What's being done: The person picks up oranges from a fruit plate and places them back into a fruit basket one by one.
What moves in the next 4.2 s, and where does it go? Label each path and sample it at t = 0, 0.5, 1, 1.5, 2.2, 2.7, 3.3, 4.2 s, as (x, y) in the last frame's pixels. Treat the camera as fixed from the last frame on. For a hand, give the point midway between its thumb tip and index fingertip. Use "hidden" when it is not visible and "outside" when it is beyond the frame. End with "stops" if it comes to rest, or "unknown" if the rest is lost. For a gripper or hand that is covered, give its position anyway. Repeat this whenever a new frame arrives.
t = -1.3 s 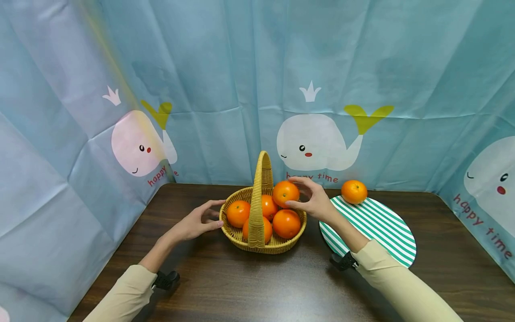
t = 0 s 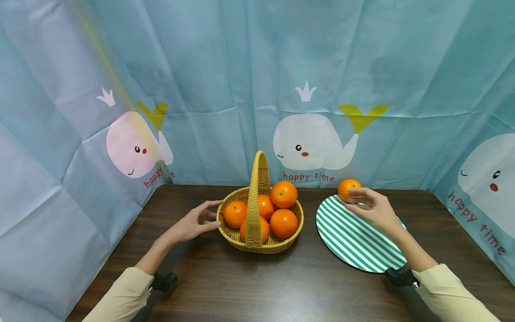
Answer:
orange: (349, 191) (349, 191) (349, 191) (350, 191) (353, 191) (353, 191) (344, 193) (315, 195)
right hand: (346, 201) (360, 196) (349, 189) (349, 188) (353, 186) (354, 188) (345, 191) (316, 195)

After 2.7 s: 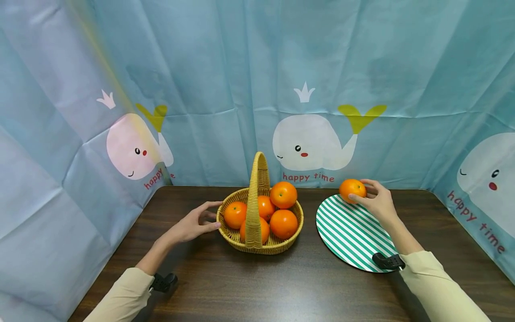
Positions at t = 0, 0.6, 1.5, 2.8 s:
orange: (352, 191) (343, 193) (314, 196) (280, 221)
right hand: (353, 188) (345, 191) (315, 195) (279, 223)

